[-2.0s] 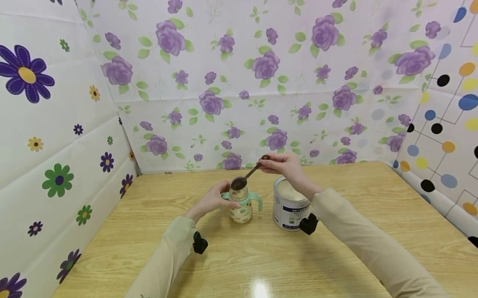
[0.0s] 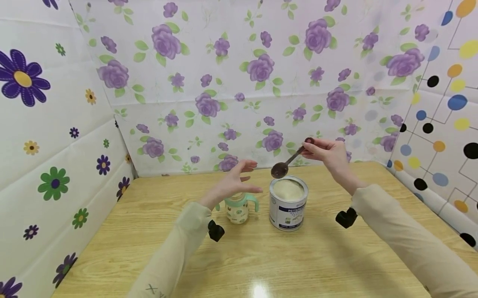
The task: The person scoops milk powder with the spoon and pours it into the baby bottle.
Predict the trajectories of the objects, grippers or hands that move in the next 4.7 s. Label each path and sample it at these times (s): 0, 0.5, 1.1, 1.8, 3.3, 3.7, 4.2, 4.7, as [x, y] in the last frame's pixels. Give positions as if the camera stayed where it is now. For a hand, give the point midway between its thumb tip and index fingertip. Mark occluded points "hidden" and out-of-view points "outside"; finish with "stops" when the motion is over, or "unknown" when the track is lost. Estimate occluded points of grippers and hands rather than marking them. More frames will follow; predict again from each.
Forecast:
dark brown wooden spoon: [292, 158] [297, 164] [294, 170] [292, 172] [286, 189] stops
left hand: [254, 175] [267, 183] [272, 187] [277, 190] stops
right hand: [303, 145] [303, 151] [299, 157] [296, 160] [285, 177] [283, 177] [284, 179] [286, 180]

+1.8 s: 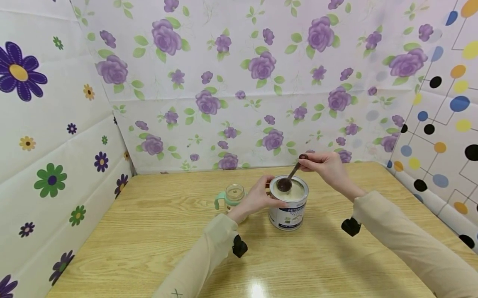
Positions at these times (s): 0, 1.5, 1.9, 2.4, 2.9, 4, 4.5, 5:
dark brown wooden spoon: [294, 172] [287, 189] [285, 188] [286, 189] [287, 190] [292, 186] [294, 182] [298, 176]
right hand: [297, 160] [286, 177] [284, 176] [284, 178] [287, 179] [292, 172] [300, 168] [307, 164]

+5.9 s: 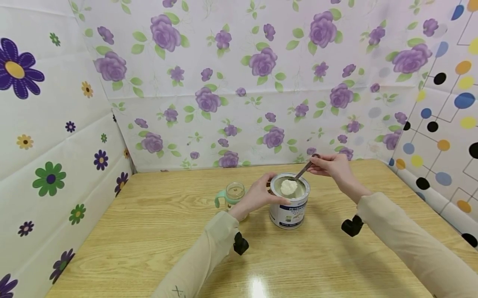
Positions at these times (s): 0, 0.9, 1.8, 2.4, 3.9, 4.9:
dark brown wooden spoon: [300, 173] [303, 169] [294, 161] [277, 160] [252, 168] [246, 172]
left hand: [279, 186] [267, 177] [237, 172] [229, 181] [230, 191] [231, 191]
right hand: [311, 161] [310, 156] [303, 148] [288, 147] [262, 153] [251, 157]

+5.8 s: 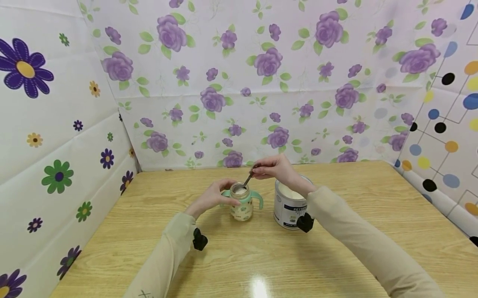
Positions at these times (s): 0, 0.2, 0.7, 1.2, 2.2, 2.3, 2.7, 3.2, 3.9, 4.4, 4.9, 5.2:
dark brown wooden spoon: [248, 180] [248, 180] [250, 179] [250, 178] [255, 167] [257, 166] [271, 160] [290, 156] [307, 158] [308, 167] [305, 171] [304, 173]
left hand: [236, 191] [236, 191] [236, 192] [236, 192] [236, 191] [235, 190] [235, 182] [242, 174] [263, 178] [276, 182] [279, 185] [283, 186]
right hand: [251, 168] [253, 169] [256, 167] [256, 166] [268, 155] [270, 154] [284, 149] [302, 145] [316, 147] [313, 155] [308, 160] [306, 162]

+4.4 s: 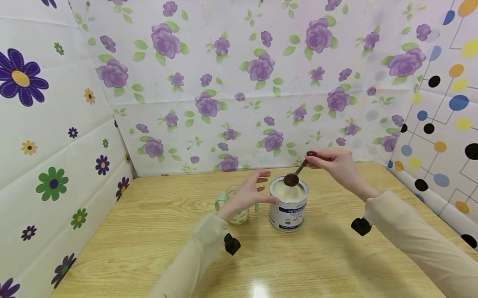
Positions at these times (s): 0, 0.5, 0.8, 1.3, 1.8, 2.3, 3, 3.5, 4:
dark brown wooden spoon: [300, 169] [298, 173] [297, 174] [293, 178] [291, 189] [292, 190] [295, 186] [297, 179] [298, 178]
left hand: [269, 184] [273, 187] [277, 188] stops
right hand: [304, 157] [300, 162] [299, 164] [291, 171] [289, 178] [290, 177] [300, 172] [307, 167] [307, 165]

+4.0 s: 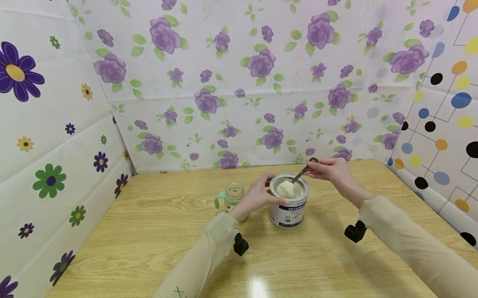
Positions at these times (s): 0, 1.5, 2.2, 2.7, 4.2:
dark brown wooden spoon: [298, 176] [300, 175] [301, 173] [302, 169] [264, 164]
left hand: [278, 187] [278, 187] [268, 179] [252, 174] [228, 187]
right hand: [308, 163] [309, 163] [311, 161] [313, 159] [277, 152]

